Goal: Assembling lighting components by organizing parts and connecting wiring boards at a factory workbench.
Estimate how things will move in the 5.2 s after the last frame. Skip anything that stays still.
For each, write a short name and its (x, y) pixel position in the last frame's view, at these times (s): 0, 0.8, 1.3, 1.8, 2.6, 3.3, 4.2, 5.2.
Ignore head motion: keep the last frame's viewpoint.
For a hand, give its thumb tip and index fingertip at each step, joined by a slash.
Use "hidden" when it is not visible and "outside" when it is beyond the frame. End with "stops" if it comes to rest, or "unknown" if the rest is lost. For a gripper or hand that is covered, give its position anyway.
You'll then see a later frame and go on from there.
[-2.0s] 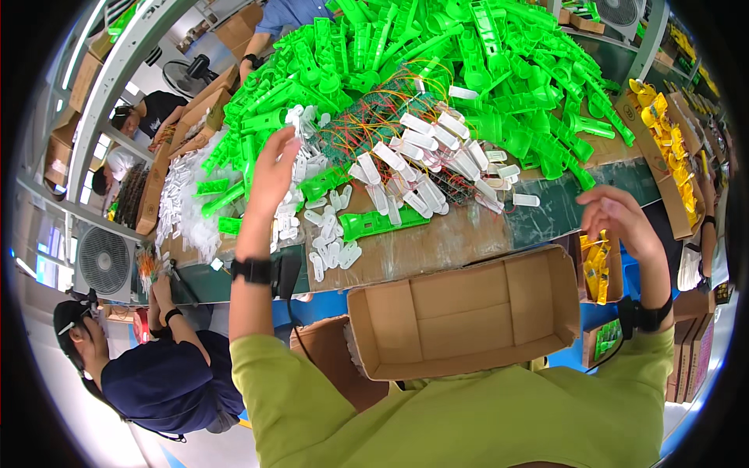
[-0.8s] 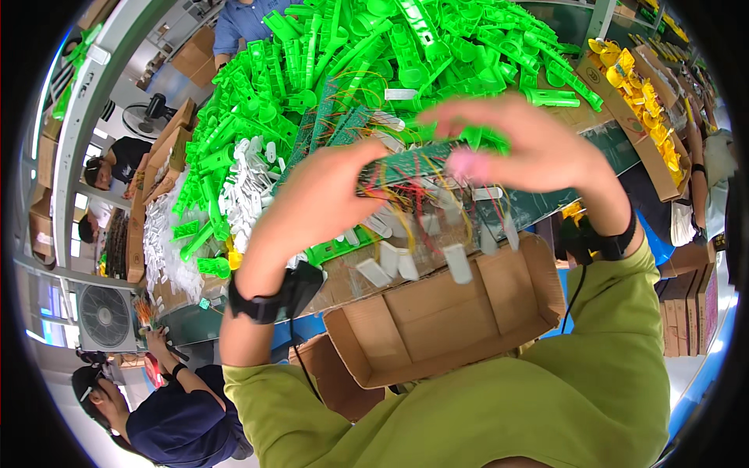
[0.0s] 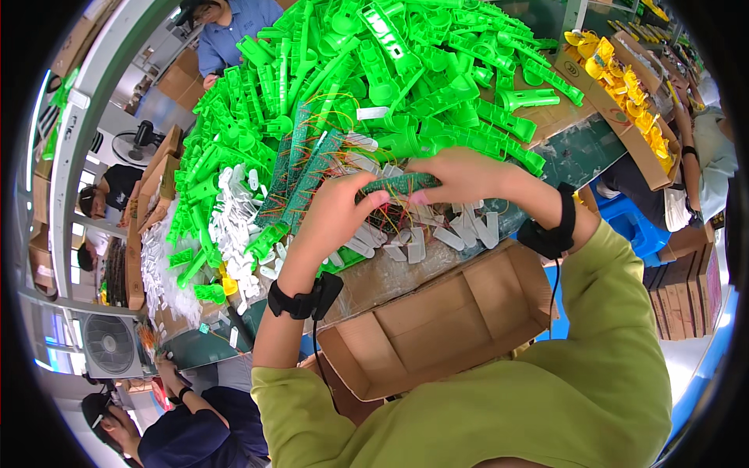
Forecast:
bunch of green circuit board strips with wires and white tabs: (400, 185) (448, 146) (459, 142) (460, 139) (465, 135) (459, 141) (454, 157) (465, 152)
left hand: (388, 198)/(377, 187) (427, 132)/(417, 128) (453, 148)/(440, 130) (451, 147)/(428, 118) (455, 136)/(433, 114) (459, 144)/(442, 125) (449, 162)/(432, 149) (460, 148)/(447, 125)
right hand: (418, 206)/(419, 186) (464, 153)/(472, 141) (467, 152)/(477, 143) (468, 151)/(473, 141) (476, 140)/(474, 124) (467, 154)/(458, 124) (465, 161)/(461, 140) (478, 161)/(472, 126)

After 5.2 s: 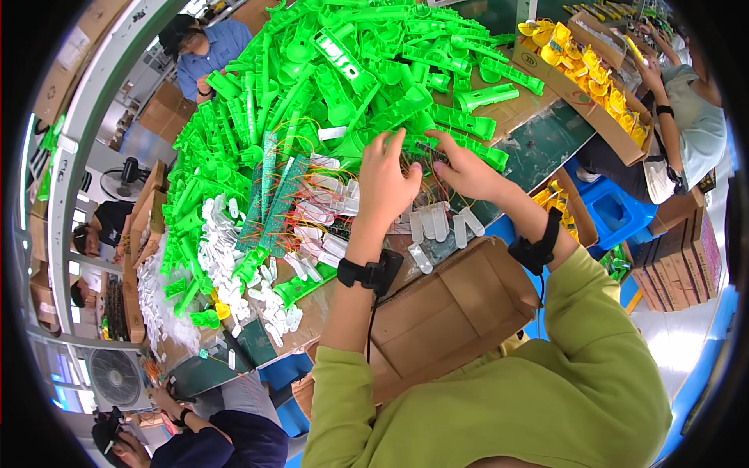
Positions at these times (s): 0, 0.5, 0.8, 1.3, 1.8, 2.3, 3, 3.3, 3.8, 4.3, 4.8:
bunch of green circuit board strips with wires and white tabs: (421, 158) (425, 166) (434, 174) (401, 173) (401, 173) (401, 173) hidden hidden hidden hidden hidden
bunch of green circuit board strips with wires and white tabs: (283, 201) (283, 201) (283, 201) (286, 185) (289, 182) (263, 160) (311, 123) (398, 117) (385, 114) (389, 143) (389, 138)
left hand: (417, 155)/(402, 134) (427, 169)/(413, 152) (432, 169)/(425, 161) (288, 195)/(264, 182) (297, 209)/(275, 199) (272, 189)/(250, 176) (292, 163)/(285, 121) (390, 139)/(381, 101) (355, 125)/(345, 114) (363, 140)/(351, 142) (371, 158)/(348, 148)
right hand: (439, 164)/(429, 131) (438, 169)/(433, 128) (441, 174)/(429, 132) (437, 170)/(425, 144) (434, 152)/(424, 126) (404, 141)/(391, 115) (390, 132)/(329, 58) (416, 128)/(408, 101) (423, 127)/(422, 106) (420, 157)/(414, 131) (417, 158)/(415, 129)

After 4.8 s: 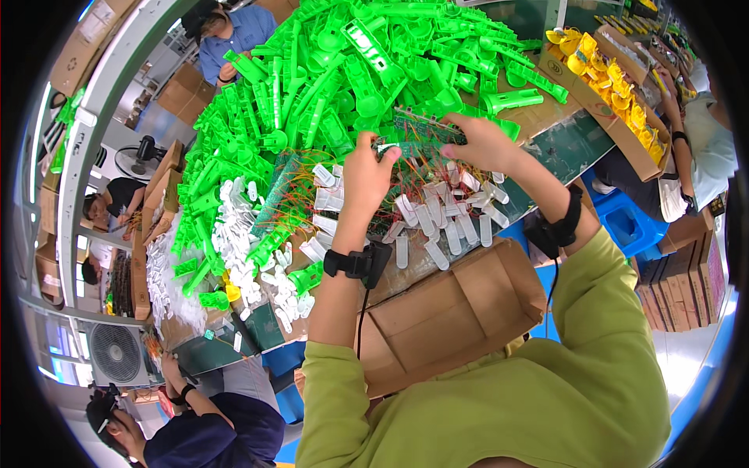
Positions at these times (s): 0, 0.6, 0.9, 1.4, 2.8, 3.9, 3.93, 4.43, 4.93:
bunch of green circuit board strips with wires and white tabs: (417, 133) (417, 120) (410, 122) (417, 129) (412, 129) (428, 105) (435, 101) (424, 108) (415, 113)
left hand: (397, 152)/(375, 140) (407, 150)/(405, 147) (402, 139)/(387, 131) (406, 197)/(388, 175) (400, 166)/(396, 157) (399, 159)/(378, 157) (394, 158)/(371, 156) (422, 149)/(414, 138) (422, 149)/(404, 134)
right hand: (443, 155)/(443, 127) (431, 128)/(441, 106) (413, 147)/(424, 115) (431, 158)/(424, 113) (418, 157)/(426, 112) (431, 141)/(433, 95) (434, 138)/(436, 92) (431, 140)/(431, 95) (427, 144)/(427, 102)

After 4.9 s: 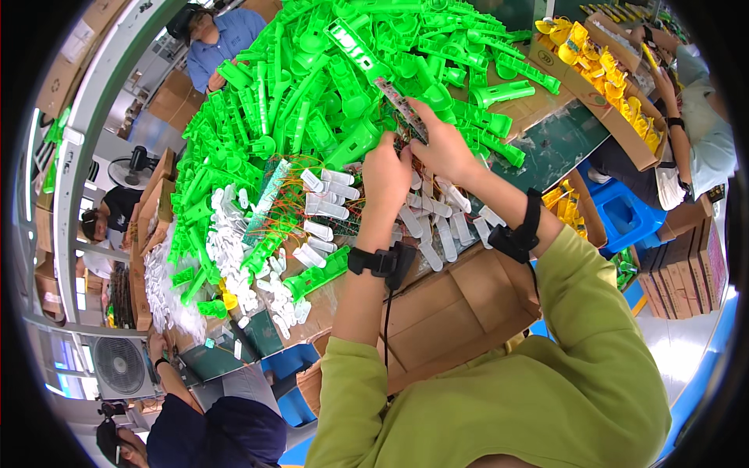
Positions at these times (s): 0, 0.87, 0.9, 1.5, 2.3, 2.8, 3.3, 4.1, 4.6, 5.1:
bunch of green circuit board strips with wires and white tabs: (403, 111) (405, 117) (404, 118) (405, 112) (407, 119) (418, 133) (409, 135) (412, 138) (400, 130) (392, 134)
left hand: (411, 148)/(392, 134) (416, 142)/(388, 122) (419, 143)/(393, 124) (422, 136)/(401, 131) (419, 141)/(395, 134) (401, 131)/(384, 119) (408, 140)/(397, 126) (395, 129)/(392, 114) (379, 133)/(371, 131) (360, 141)/(356, 137)
right hand: (416, 143)/(414, 99) (432, 149)/(412, 104) (432, 150)/(411, 106) (426, 138)/(416, 98) (436, 142)/(423, 105) (445, 151)/(422, 124) (436, 154)/(413, 119) (426, 143)/(416, 129) (416, 136)/(408, 118) (419, 132)/(409, 114)

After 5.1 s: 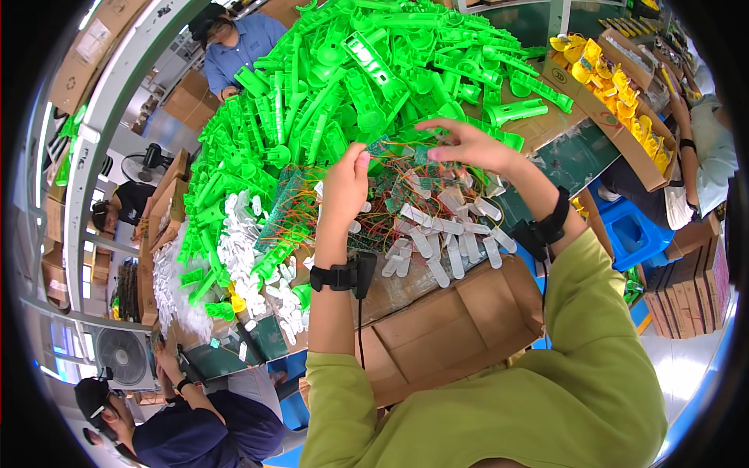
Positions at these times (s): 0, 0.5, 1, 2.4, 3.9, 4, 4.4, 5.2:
bunch of green circuit board strips with wires and white tabs: (401, 151) (410, 141) (412, 140) (414, 153) (395, 184) (395, 184) (395, 184) hidden
bunch of green circuit board strips with wires and white tabs: (282, 201) (282, 201) (282, 201) (282, 201) (271, 186) (270, 186) (255, 173) (403, 150)
left hand: (370, 156)/(367, 152) (395, 151)/(388, 150) (400, 151)/(389, 150) (412, 146)/(402, 140) (283, 212)/(263, 206) (282, 212)/(263, 206) (274, 208)/(259, 180) (395, 161)/(389, 142)
right hand: (428, 150)/(419, 131) (413, 149)/(417, 117) (419, 152)/(415, 118) (427, 151)/(418, 120) (420, 193)/(399, 176) (420, 193)/(398, 176) (419, 161)/(398, 130) (440, 158)/(423, 133)

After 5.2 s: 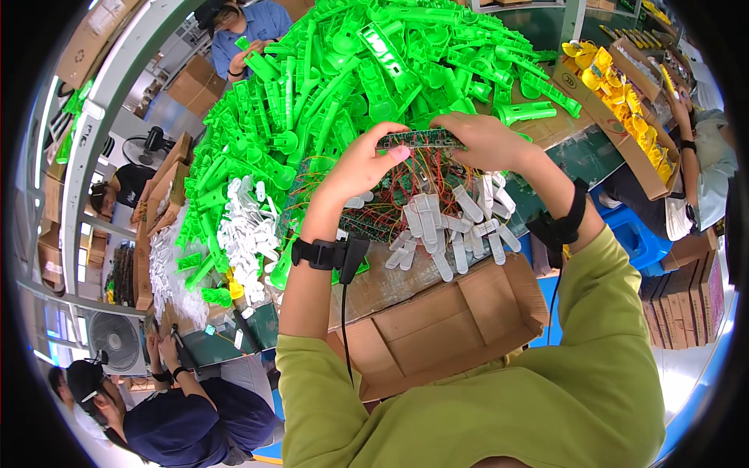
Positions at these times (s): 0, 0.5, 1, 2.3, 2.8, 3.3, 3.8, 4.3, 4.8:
left hand: (410, 151)/(404, 132) (394, 139)/(373, 117) (397, 143)/(383, 145) (424, 148)/(408, 121) (424, 141)/(409, 117) (433, 148)/(420, 127) (429, 149)/(415, 115) (421, 136)/(403, 125) (430, 141)/(414, 117)
right hand: (453, 152)/(438, 126) (431, 158)/(439, 132) (437, 159)/(450, 144) (437, 151)/(427, 124) (443, 156)/(432, 126) (440, 152)/(426, 109) (444, 151)/(428, 112) (435, 141)/(443, 138) (438, 143)/(426, 113)

